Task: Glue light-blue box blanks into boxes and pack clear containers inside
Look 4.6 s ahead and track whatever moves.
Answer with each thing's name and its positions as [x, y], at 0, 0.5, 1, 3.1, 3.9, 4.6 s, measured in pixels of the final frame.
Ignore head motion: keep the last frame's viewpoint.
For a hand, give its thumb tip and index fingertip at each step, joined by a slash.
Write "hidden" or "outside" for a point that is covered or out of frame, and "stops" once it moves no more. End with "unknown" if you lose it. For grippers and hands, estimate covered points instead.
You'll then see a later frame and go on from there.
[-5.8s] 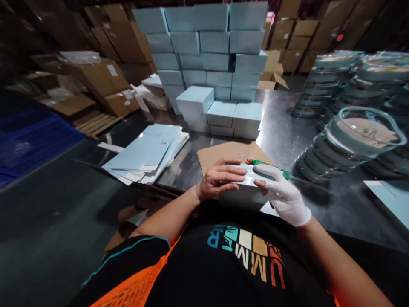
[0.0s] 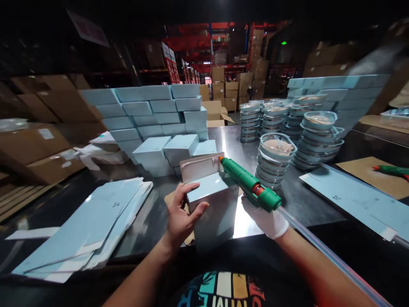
green hot glue gun: hidden [241, 198] [243, 219] [243, 219] [243, 219] hidden
light-blue box: [212, 206] [209, 211] [215, 216] [235, 155] [227, 198] [218, 208]
left hand: [206, 198]/[197, 186] [195, 194]/[192, 185] [203, 200]/[198, 190] [226, 174]/[235, 179] [216, 227]/[207, 203] [210, 218]/[204, 201]

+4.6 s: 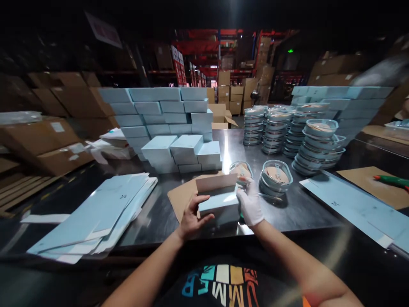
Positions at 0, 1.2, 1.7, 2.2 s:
green hot glue gun: hidden hidden [254, 183] [242, 207]
light-blue box: [219, 206] [213, 202] stops
left hand: [212, 214]/[207, 198] [210, 205]/[202, 194] [205, 203]/[197, 193] [203, 201]/[198, 190]

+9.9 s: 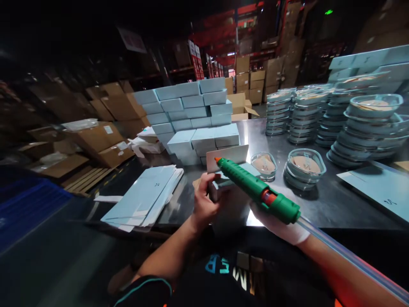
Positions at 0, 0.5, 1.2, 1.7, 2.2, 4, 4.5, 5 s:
light-blue box: [230, 198] [232, 197] [243, 193] [240, 196] [244, 199] [223, 187] [235, 191] [235, 193]
clear lidded container: [263, 165] [263, 165] [263, 165] [263, 165] [263, 165] [298, 171] [236, 180] hidden
left hand: [229, 192]/[219, 178] [221, 187]/[213, 175] [233, 197]/[220, 182] [233, 204]/[235, 193] [231, 213]/[241, 198] [219, 208]/[205, 186] [231, 216]/[223, 198] [220, 190]/[220, 190]

